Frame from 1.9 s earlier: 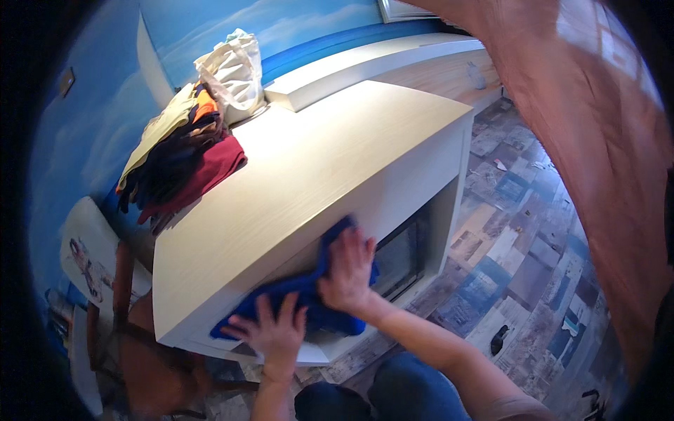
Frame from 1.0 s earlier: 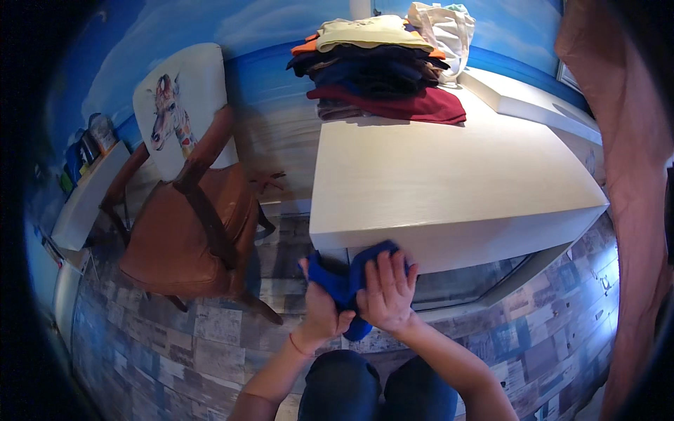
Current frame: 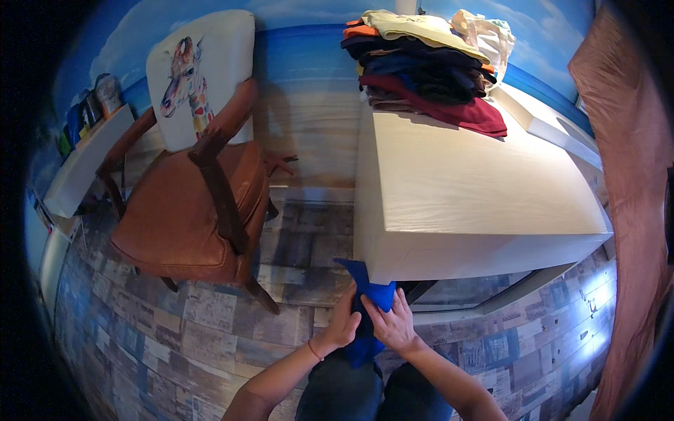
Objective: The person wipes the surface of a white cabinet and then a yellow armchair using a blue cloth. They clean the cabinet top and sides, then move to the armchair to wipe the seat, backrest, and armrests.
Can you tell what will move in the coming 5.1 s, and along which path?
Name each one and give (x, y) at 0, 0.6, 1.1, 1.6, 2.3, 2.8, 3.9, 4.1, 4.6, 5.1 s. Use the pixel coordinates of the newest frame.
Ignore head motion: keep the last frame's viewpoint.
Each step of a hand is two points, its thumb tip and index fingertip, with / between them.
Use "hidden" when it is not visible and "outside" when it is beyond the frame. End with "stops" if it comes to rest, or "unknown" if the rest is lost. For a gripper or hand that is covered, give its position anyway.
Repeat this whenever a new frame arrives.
blue cloth: (369, 295) (368, 305) (366, 291) (372, 278) (362, 276) (344, 325) (356, 322) (362, 312) (390, 270) (446, 235)
left hand: (360, 314)/(354, 277) (371, 307)/(365, 279) (382, 302)/(361, 265) (375, 290)/(366, 248) (374, 288)/(362, 250) (356, 326)/(350, 307) (364, 327)/(361, 316) (366, 319)/(366, 303) (423, 266)/(417, 199) (453, 205)/(446, 165)
right hand: (373, 314)/(362, 294) (376, 323)/(375, 316) (378, 304)/(384, 297) (388, 293)/(394, 294) (379, 285)/(375, 270) (363, 327)/(362, 322) (364, 326)/(369, 323) (365, 316)/(374, 315) (424, 292)/(444, 295) (528, 172)/(534, 168)

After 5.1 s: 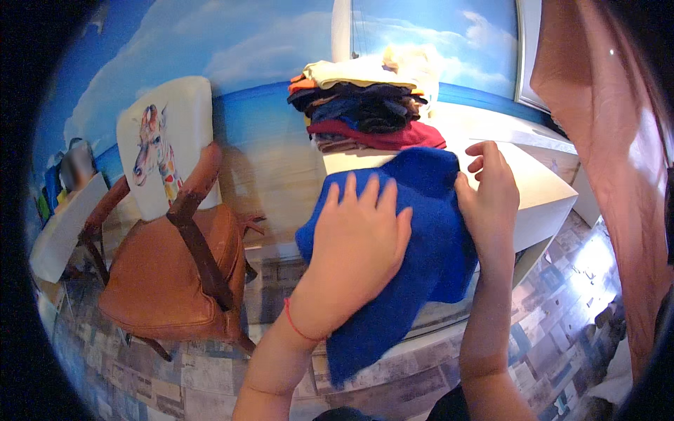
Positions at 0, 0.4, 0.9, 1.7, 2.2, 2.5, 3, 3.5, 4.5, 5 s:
blue cloth: (405, 242) (425, 211) (503, 208) (526, 238) (517, 257) (499, 275) (478, 295) (442, 293) (411, 295) (411, 300)
left hand: (402, 212)/(389, 182) (446, 217)/(434, 191) (519, 210)/(509, 190) (537, 245)/(550, 231) (507, 260)/(521, 244) (493, 279)/(506, 267) (469, 302)/(479, 294) (426, 311)/(435, 292) (400, 310)/(396, 290) (401, 317)/(399, 298)
right hand: (465, 167)/(469, 161) (451, 197)/(447, 186) (532, 197)/(525, 192) (540, 237)/(550, 228) (525, 248)/(537, 241) (505, 275)/(518, 272) (484, 297)/(494, 294) (443, 292)/(451, 285) (416, 301)/(420, 291) (414, 309)/(416, 292)

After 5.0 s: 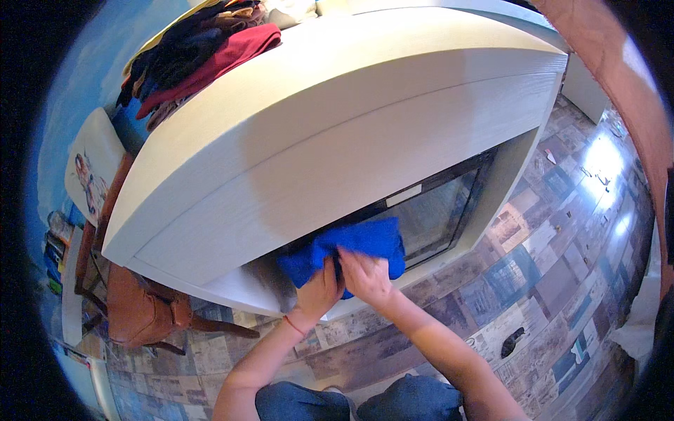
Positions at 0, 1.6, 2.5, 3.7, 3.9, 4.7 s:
blue cloth: (339, 250) (389, 265) (420, 267) (372, 314) (347, 312) (359, 320)
left hand: (341, 271)/(327, 250) (380, 266)/(399, 254) (402, 289)/(411, 275) (370, 333)/(361, 307) (354, 323)/(344, 304) (366, 337)/(343, 309)
right hand: (341, 263)/(333, 244) (418, 257)/(425, 249) (427, 262)/(446, 251) (385, 306)/(386, 294) (360, 317)/(358, 311) (367, 323)/(357, 307)

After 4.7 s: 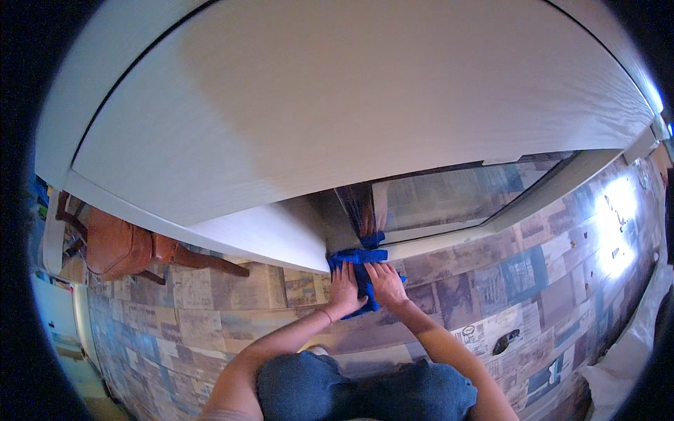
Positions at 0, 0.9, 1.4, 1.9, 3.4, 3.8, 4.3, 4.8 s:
blue cloth: (362, 277) (381, 283) (352, 296) (327, 279) (267, 229) (315, 313) outside hidden
left hand: (364, 296)/(347, 260) (375, 305)/(369, 266) (350, 323)/(333, 288) (330, 308)/(331, 279) (318, 269)/(310, 243) (377, 335)/(392, 313) outside unknown
right hand: (370, 281)/(365, 262) (395, 268)/(395, 256) (356, 290)/(347, 272) (340, 284)/(338, 261) (284, 237)/(282, 222) (308, 311)/(319, 305) outside unknown

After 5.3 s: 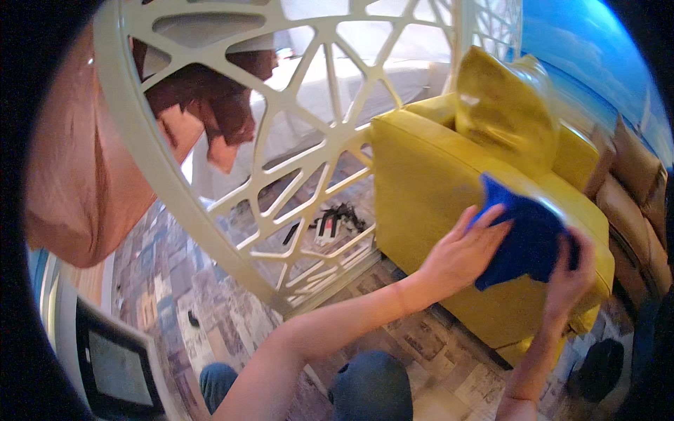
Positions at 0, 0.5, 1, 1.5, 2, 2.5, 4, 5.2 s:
blue cloth: (523, 237) (525, 239) (523, 237) (551, 256) (415, 161) (425, 239) (410, 258) (518, 231)
left hand: (481, 257)/(496, 227) (552, 215)/(546, 193) (549, 208)/(548, 201) (585, 264)/(587, 233) (415, 137)/(424, 128) (430, 240)/(437, 225) (410, 259)/(408, 240) (528, 231)/(536, 201)
right hand: (559, 236)/(564, 229) (577, 215)/(580, 207) (579, 231)/(585, 223) (592, 255)/(598, 244) (419, 147)/(443, 135) (439, 242)/(438, 218) (423, 275)/(421, 253) (566, 240)/(565, 218)

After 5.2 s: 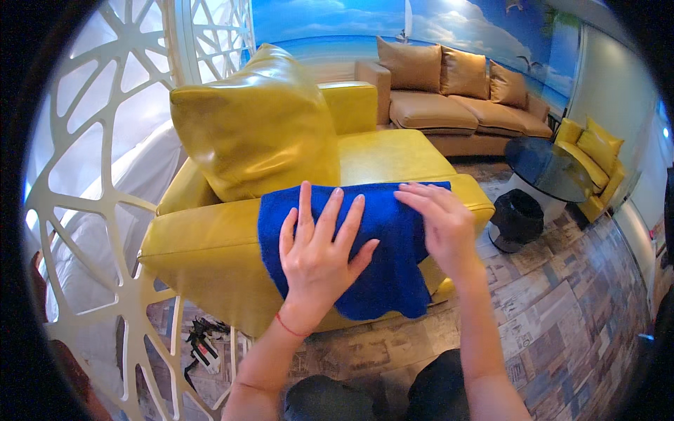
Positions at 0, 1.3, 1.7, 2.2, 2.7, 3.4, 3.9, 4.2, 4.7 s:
blue cloth: (363, 242) (375, 301) (391, 271) (377, 278) (347, 317) (319, 322) (283, 304) (304, 322) (234, 300)
left hand: (374, 233)/(360, 198) (355, 305)/(368, 292) (370, 283)/(380, 265) (362, 295)/(364, 274) (340, 323)/(337, 318) (319, 325)/(310, 310) (280, 296)/(253, 281) (309, 326)/(296, 308) (214, 297)/(194, 291)
right hand: (420, 205)/(404, 187) (381, 295)/(397, 279) (411, 261)/(440, 240) (400, 269)/(416, 251) (355, 317)/(357, 304) (332, 327)/(322, 318) (284, 308)/(270, 292) (313, 330)/(301, 319) (238, 314)/(219, 297)

